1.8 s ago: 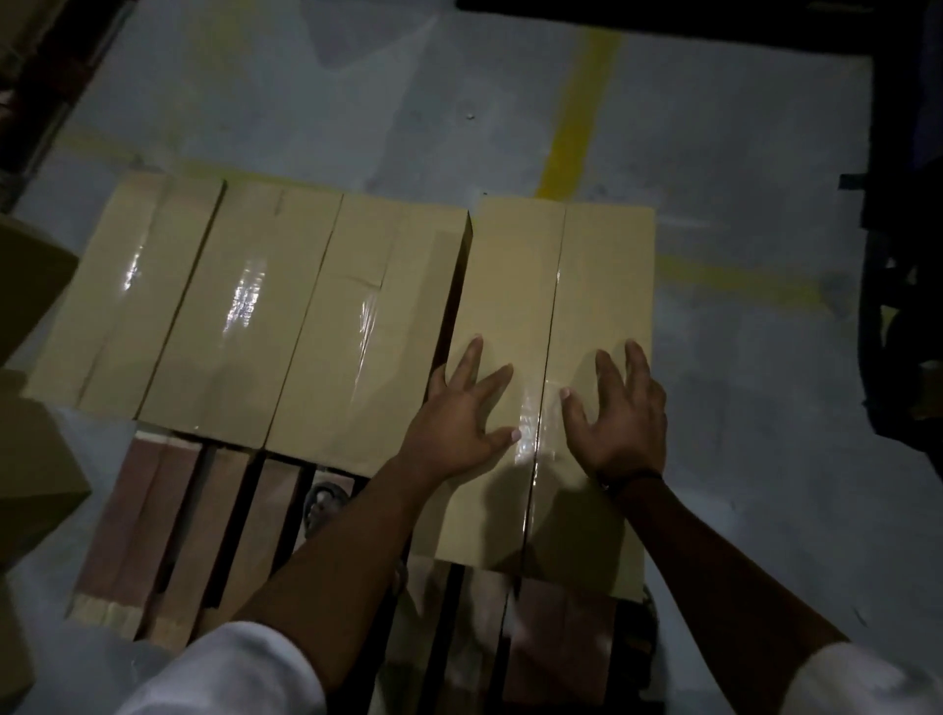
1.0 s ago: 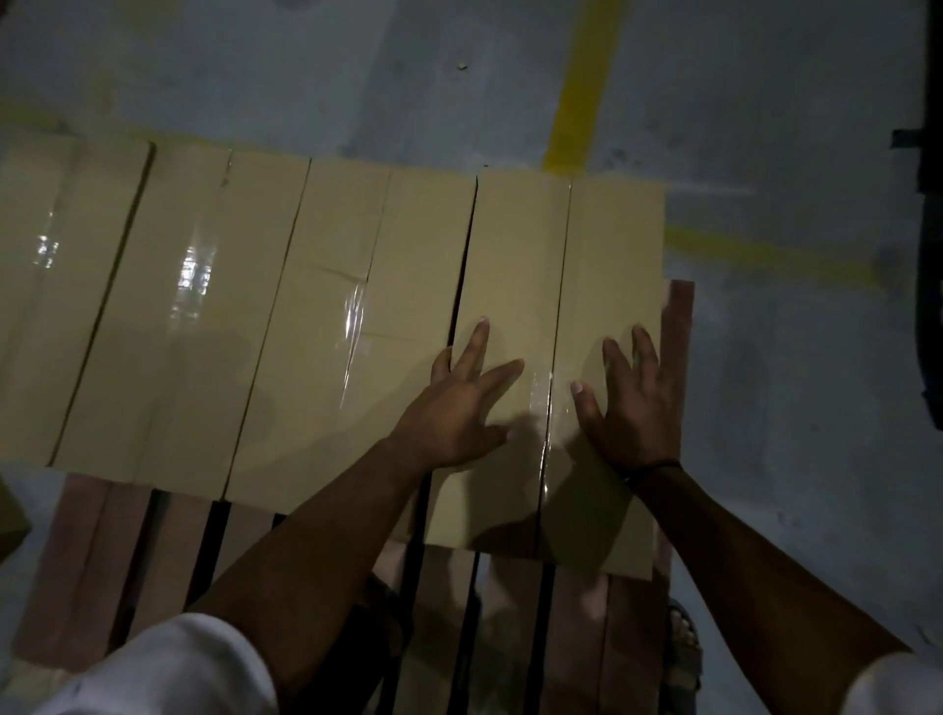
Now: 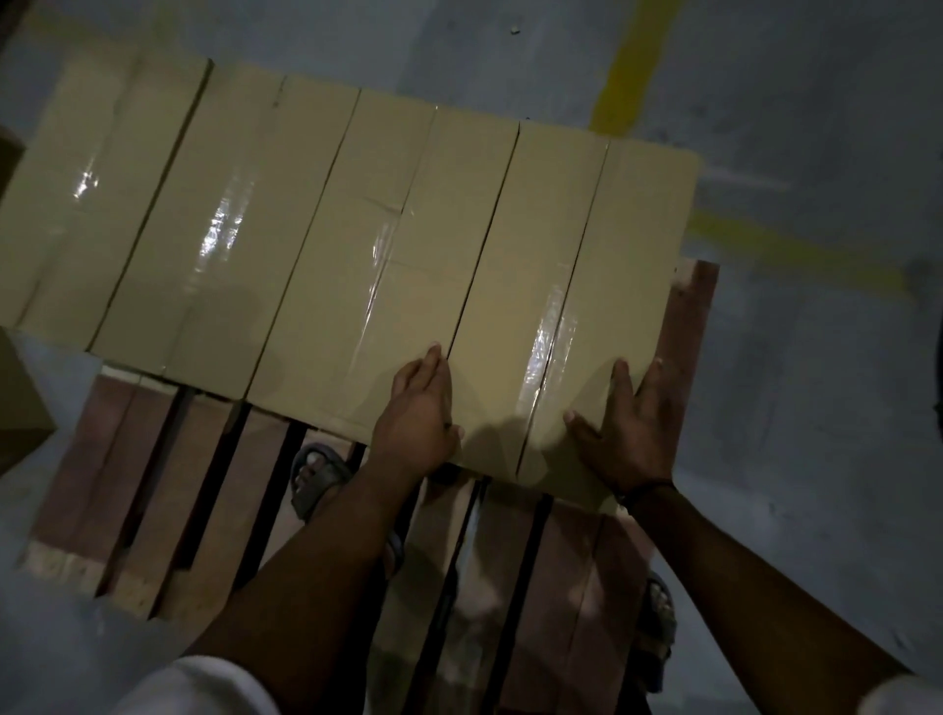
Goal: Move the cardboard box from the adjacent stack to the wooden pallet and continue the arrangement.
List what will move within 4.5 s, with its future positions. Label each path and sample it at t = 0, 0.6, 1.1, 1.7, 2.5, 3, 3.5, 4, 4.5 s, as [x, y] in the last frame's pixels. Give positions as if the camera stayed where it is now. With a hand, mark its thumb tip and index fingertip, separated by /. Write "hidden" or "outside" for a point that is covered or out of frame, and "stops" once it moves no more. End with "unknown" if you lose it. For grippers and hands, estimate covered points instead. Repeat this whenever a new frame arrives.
left hand: [461, 427]/[436, 349] [476, 438]/[448, 355] [605, 512]/[563, 401] unknown
right hand: [569, 413]/[624, 360] [571, 410]/[628, 359] [636, 478]/[655, 405] unknown

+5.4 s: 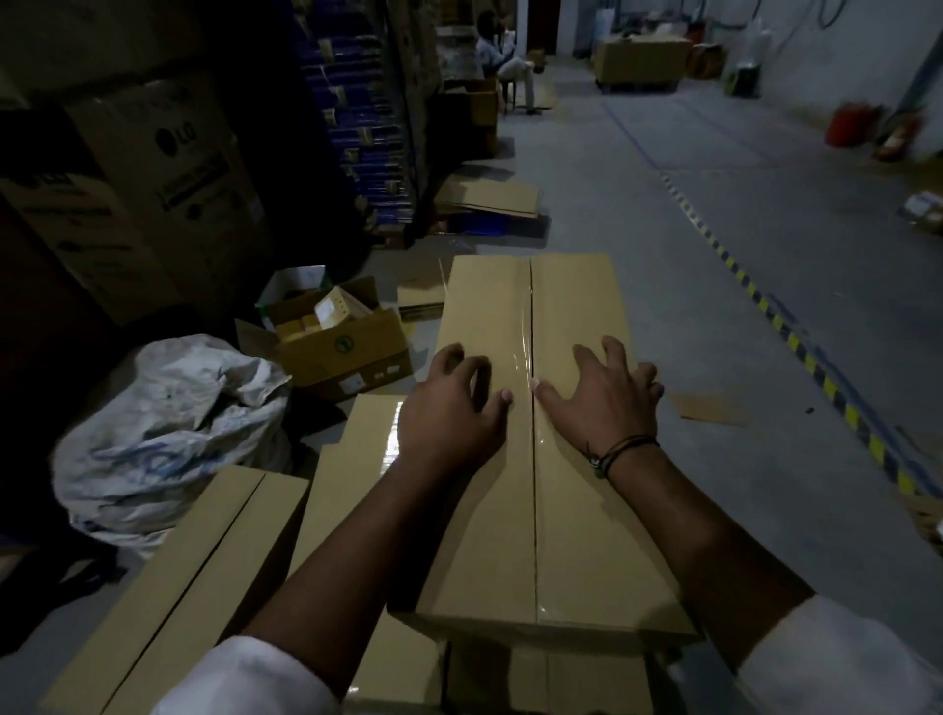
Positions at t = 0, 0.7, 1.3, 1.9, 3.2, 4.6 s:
taped brown cardboard box: [532, 420] [53, 567] outside outside outside outside
left hand: [511, 388]/[485, 350] outside outside outside outside outside
right hand: [539, 379]/[578, 350] outside/[11, 469] outside outside outside outside

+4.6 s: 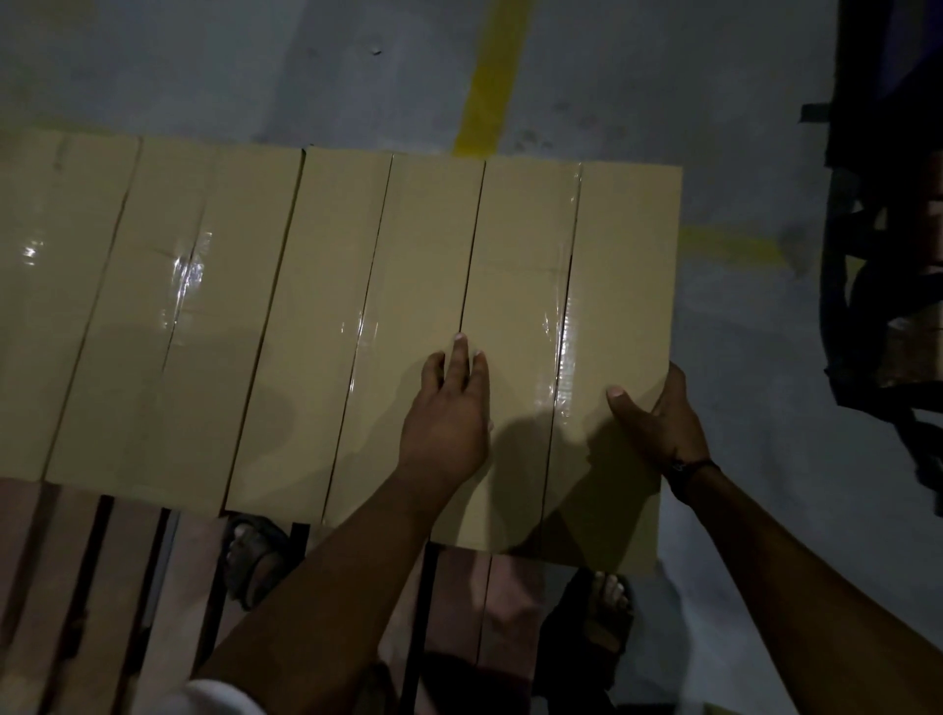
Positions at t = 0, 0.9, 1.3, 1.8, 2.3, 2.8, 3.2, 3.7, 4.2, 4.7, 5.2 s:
taped brown cardboard box: [563, 354] [551, 353] [549, 348] [549, 340] stops
left hand: [488, 416]/[476, 345] [474, 420]/[460, 347] [512, 458]/[495, 376] outside/[544, 652] unknown
right hand: [612, 388]/[657, 356] [588, 390]/[654, 357] [554, 443]/[594, 370] outside/[681, 592] unknown

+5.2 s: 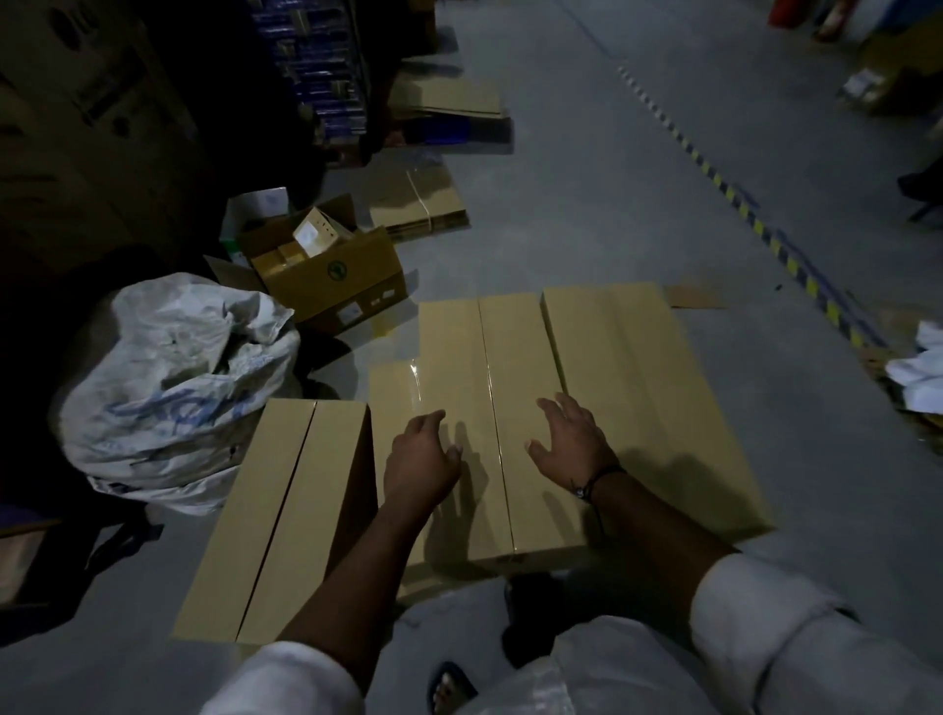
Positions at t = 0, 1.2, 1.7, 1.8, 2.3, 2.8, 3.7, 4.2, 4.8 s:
taped brown cardboard box: [497, 420] [485, 420] [336, 517] [287, 564] outside outside outside outside outside
left hand: [459, 445]/[440, 408] [476, 445]/[431, 411] [351, 562]/[263, 546] [313, 613]/[207, 609] outside outside outside outside outside
right hand: [527, 442]/[542, 400] [497, 433]/[510, 393] [349, 512]/[351, 459] [302, 558]/[304, 499] outside outside outside outside outside

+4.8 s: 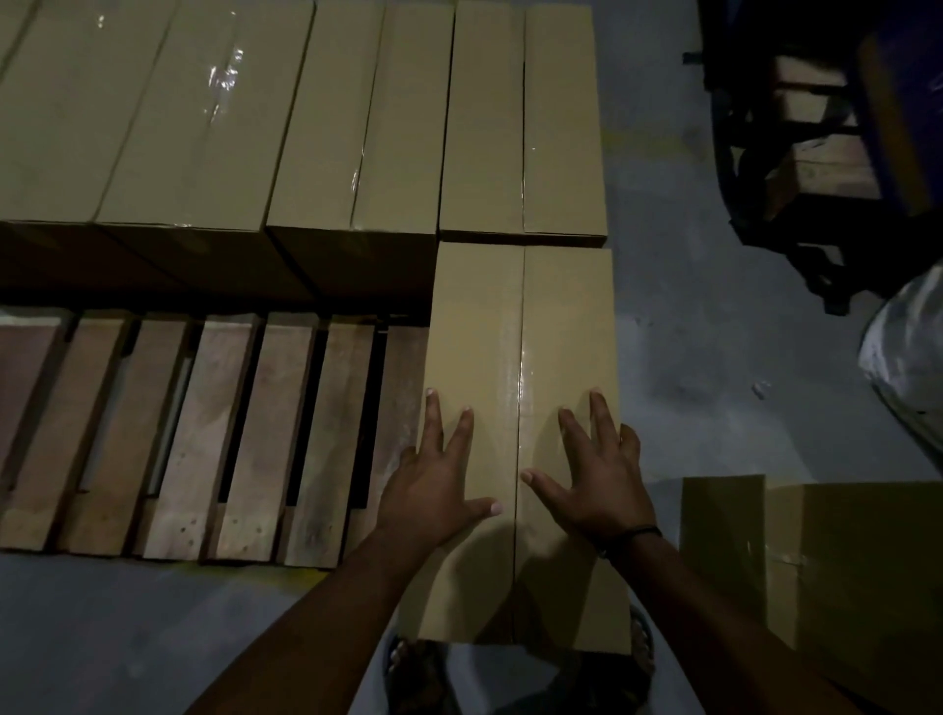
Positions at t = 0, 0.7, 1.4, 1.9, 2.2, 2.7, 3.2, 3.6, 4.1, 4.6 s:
taped brown cardboard box: [519, 431] [518, 418] [520, 419] [520, 419] [520, 416] [522, 416] [527, 399] stops
left hand: [504, 504]/[468, 404] [503, 489]/[468, 393] [505, 488]/[472, 393] [495, 541]/[471, 440] [468, 629]/[475, 489] [467, 627]/[473, 489] outside/[518, 546] unknown
right hand: [524, 469]/[564, 404] [523, 456]/[562, 394] [528, 454]/[565, 393] [525, 506]/[570, 438] [522, 559]/[575, 480] [525, 561]/[577, 480] [601, 694]/[687, 537] unknown

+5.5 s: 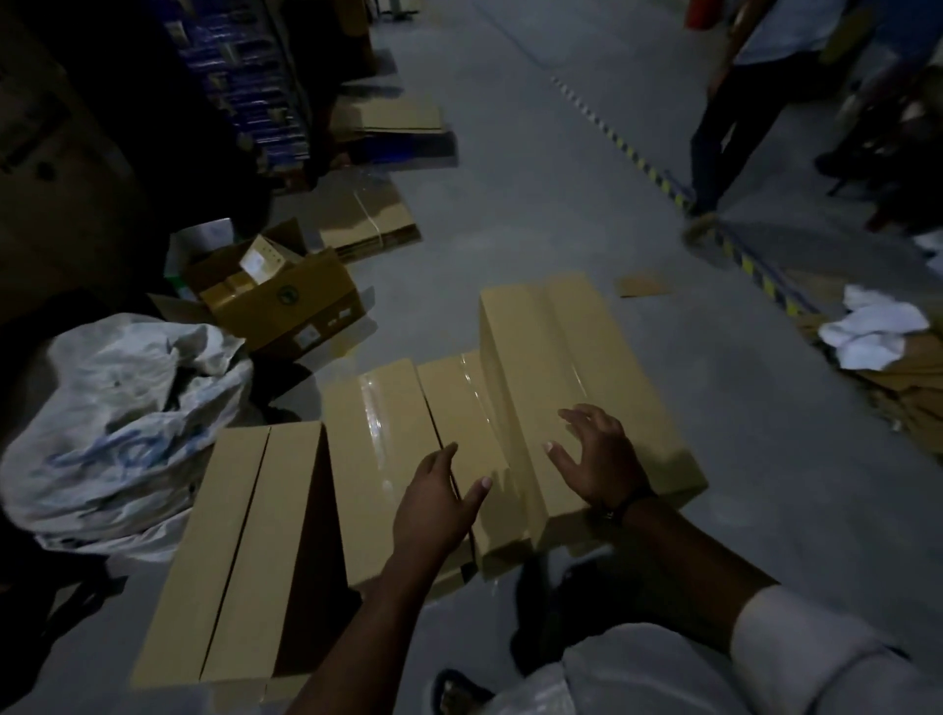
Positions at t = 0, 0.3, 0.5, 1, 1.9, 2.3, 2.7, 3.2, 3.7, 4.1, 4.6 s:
taped brown cardboard box: [582, 386] [582, 386] [569, 389] [563, 395] [560, 408] [523, 433] [445, 543] outside outside outside outside
left hand: [487, 474]/[452, 439] [525, 430]/[485, 403] [566, 413]/[523, 386] [590, 398]/[551, 365] [595, 412]/[547, 370] [567, 444]/[504, 401] [502, 594]/[403, 566] outside outside outside unknown
right hand: [549, 447]/[560, 423] [579, 416]/[591, 399] [598, 395]/[607, 383] [590, 384]/[597, 350] [590, 385]/[595, 355] [553, 418]/[558, 377] [479, 561]/[463, 491] outside outside outside outside

